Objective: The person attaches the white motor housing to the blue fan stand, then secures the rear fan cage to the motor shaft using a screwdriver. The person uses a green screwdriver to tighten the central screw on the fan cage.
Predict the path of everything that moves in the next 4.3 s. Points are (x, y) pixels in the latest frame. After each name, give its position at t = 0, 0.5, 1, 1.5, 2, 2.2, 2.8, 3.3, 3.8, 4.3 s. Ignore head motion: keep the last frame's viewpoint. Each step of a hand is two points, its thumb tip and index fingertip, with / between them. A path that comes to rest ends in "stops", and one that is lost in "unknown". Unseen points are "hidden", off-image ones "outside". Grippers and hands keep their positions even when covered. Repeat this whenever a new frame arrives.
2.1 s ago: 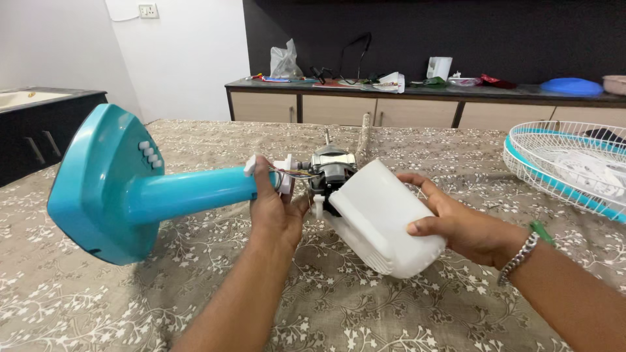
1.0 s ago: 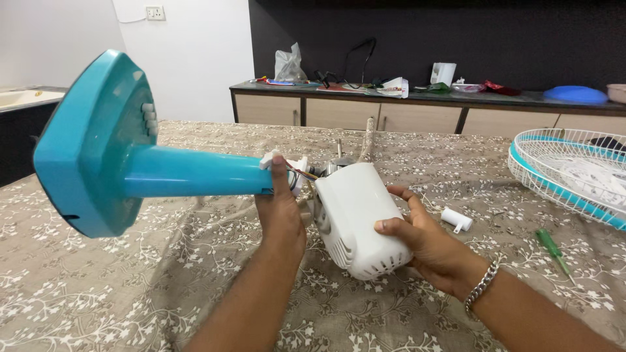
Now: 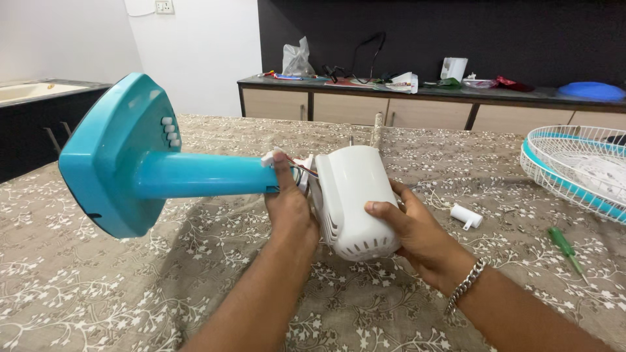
blue fan stand with motor: (181, 175) (187, 151) (190, 185) (202, 178) (202, 173) (201, 186) (198, 165) (195, 184) (185, 203) (187, 189)
white motor housing: (356, 203) (359, 207) (346, 201) (349, 208) (367, 190) (372, 186) (379, 204) (371, 210) (361, 197) (342, 211)
left hand: (275, 154)/(285, 164) (299, 154)/(295, 164) (263, 163)/(298, 180) (267, 159)/(318, 173) (250, 164)/(316, 168) (250, 173)/(321, 165) (328, 182)/(325, 172) (312, 180)/(310, 173) (294, 177)/(299, 171) (281, 177)/(303, 170)
right hand: (364, 205)/(388, 189) (365, 196)/(398, 192) (379, 187)/(364, 207) (372, 186)/(367, 203) (378, 177)/(376, 161) (379, 175)/(380, 154) (403, 166)/(372, 189) (397, 184)/(370, 211) (430, 174)/(379, 197) (389, 224)/(370, 181)

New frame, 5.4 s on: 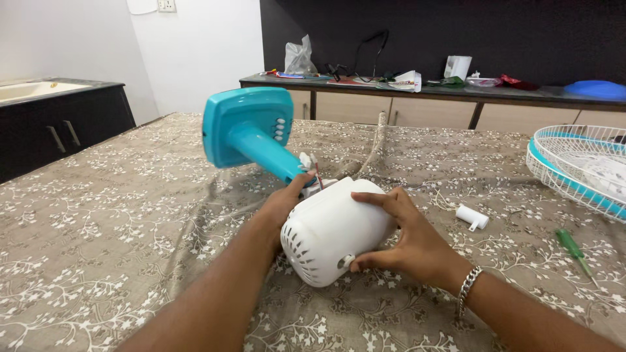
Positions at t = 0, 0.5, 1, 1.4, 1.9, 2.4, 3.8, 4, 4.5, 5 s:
blue fan stand with motor: (256, 145) (294, 139) (286, 147) (286, 147) (286, 147) (286, 147) (254, 141) (233, 122) (198, 138) (221, 170)
white motor housing: (335, 231) (341, 225) (347, 223) (347, 219) (351, 218) (353, 217) (366, 230) (369, 207) (385, 240) (511, 181)
left hand: (311, 172)/(322, 188) (322, 169)/(323, 188) (342, 244)/(322, 194) (351, 254)/(317, 192) (338, 248)/(321, 193) (350, 238)/(319, 189) (286, 145)/(292, 157) (273, 124)/(272, 131) (231, 121)/(241, 131) (245, 161)/(258, 165)
right hand: (353, 272)/(349, 195) (341, 261)/(363, 194) (346, 260)/(365, 193) (354, 248)/(358, 193) (356, 238)/(359, 190) (360, 209)/(370, 178) (396, 178)/(387, 183) (407, 167)/(424, 164) (390, 211)/(391, 184) (510, 168)/(551, 135)

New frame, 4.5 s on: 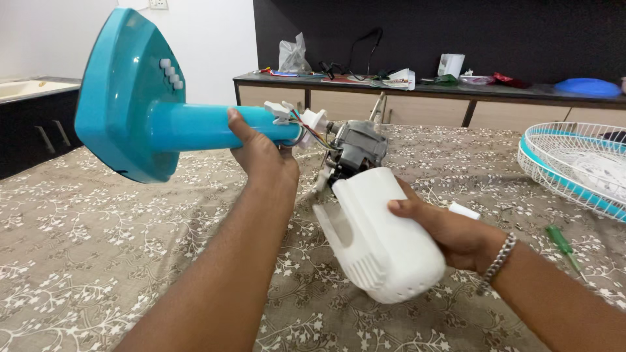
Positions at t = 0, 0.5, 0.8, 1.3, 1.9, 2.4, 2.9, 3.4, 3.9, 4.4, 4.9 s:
blue fan stand with motor: (196, 127) (219, 161) (220, 168) (224, 174) (227, 178) (232, 173) (223, 177) (204, 172) (210, 150) (243, 174) (231, 175)
white motor housing: (383, 235) (510, 179) (623, 110) hidden hidden hidden hidden hidden hidden hidden hidden
round white slotted motor cover plate: (594, 169) (594, 169) (594, 169) (594, 169) (594, 169) (590, 125) (463, 235) (411, 224) (423, 186) (417, 180) (412, 212)
left hand: (229, 110)/(240, 121) (243, 152)/(256, 157) (242, 158)/(261, 161) (243, 165)/(267, 163) (251, 169)/(260, 173) (274, 167)/(294, 176) (274, 169)/(292, 173) (258, 154)/(282, 161) (285, 149)/(307, 143) (298, 166)/(299, 172) (274, 162)/(288, 180)
right hand: (389, 205)/(391, 179) (510, 165)/(552, 133) (564, 115)/(625, 87) (570, 99)/(614, 77) (565, 84)/(579, 74) (569, 83)/(560, 89) (406, 182)/(398, 205) (392, 163)/(380, 180) (408, 110)/(399, 125) (399, 117)/(404, 121) (382, 155)/(385, 149)

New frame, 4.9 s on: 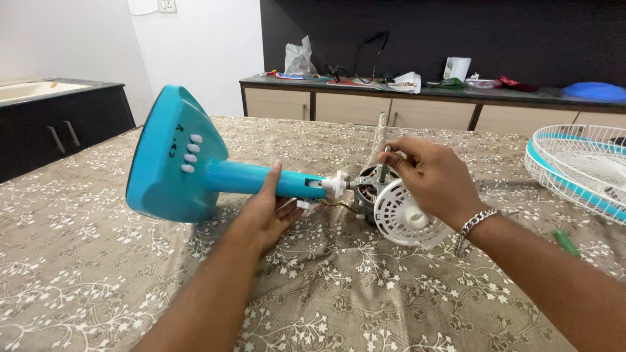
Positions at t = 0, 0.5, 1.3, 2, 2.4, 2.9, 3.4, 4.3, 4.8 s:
blue fan stand with motor: (235, 178) (226, 181) (220, 191) (226, 191) (223, 196) (227, 190) (225, 190) (226, 193) (212, 203)
round white slotted motor cover plate: (413, 213) (414, 232) (430, 239) (383, 195) (381, 192) (383, 186) (376, 186) (383, 195) (382, 197)
left hand: (277, 165)/(291, 182) (354, 220)/(341, 161) (376, 232)/(367, 176) (370, 212)/(363, 181) (373, 212)/(363, 184) (345, 204)/(337, 147) (370, 191)/(345, 171) (327, 223)/(337, 178) (320, 225)/(328, 191)
right hand: (383, 158)/(387, 152) (381, 173)/(383, 168) (445, 152)/(421, 177) (441, 127)/(421, 150) (391, 183)/(389, 174) (392, 171)/(390, 160) (387, 168)/(386, 159) (394, 173)/(391, 163) (398, 176)/(393, 166)

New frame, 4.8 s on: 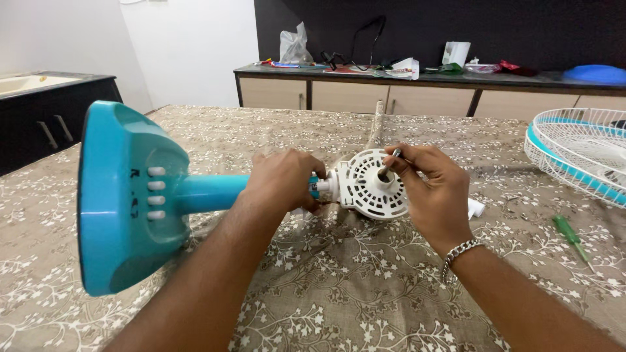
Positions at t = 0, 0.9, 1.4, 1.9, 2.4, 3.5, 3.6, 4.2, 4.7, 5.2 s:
left hand: (315, 214)/(323, 179) (376, 227)/(379, 152) (382, 231)/(377, 156) (386, 225)/(382, 154) (387, 204)/(382, 157) (384, 181)/(382, 161) (384, 180)/(383, 160) (386, 185)/(382, 162) (386, 184)/(382, 162) (389, 178)/(383, 163)

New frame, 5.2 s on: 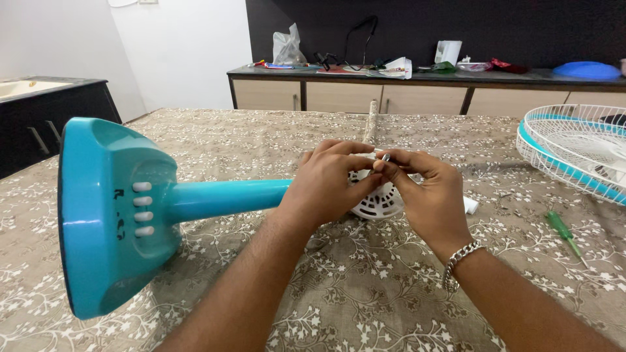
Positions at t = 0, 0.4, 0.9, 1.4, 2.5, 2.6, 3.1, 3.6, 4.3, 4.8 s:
blue fan stand with motor: (196, 199) (195, 200) (197, 200) (197, 199) (197, 200) (197, 200) (221, 191) (206, 192) (208, 196) (202, 198)
left hand: (383, 180)/(377, 165) (384, 180)/(378, 157) (384, 183)/(374, 168) (384, 179)/(373, 168) (387, 177)/(376, 166) (385, 173)/(371, 167) (377, 170)/(365, 163) (373, 168)/(359, 162) (380, 196)/(360, 146) (380, 207)/(364, 156)
right hand: (382, 167)/(379, 156) (380, 167)/(378, 157) (380, 167)/(377, 155) (379, 167)/(377, 157) (380, 165)/(379, 155) (381, 161)/(379, 150) (419, 127)/(396, 140) (367, 233)/(378, 184) (380, 224)/(384, 191) (380, 227)/(383, 191)

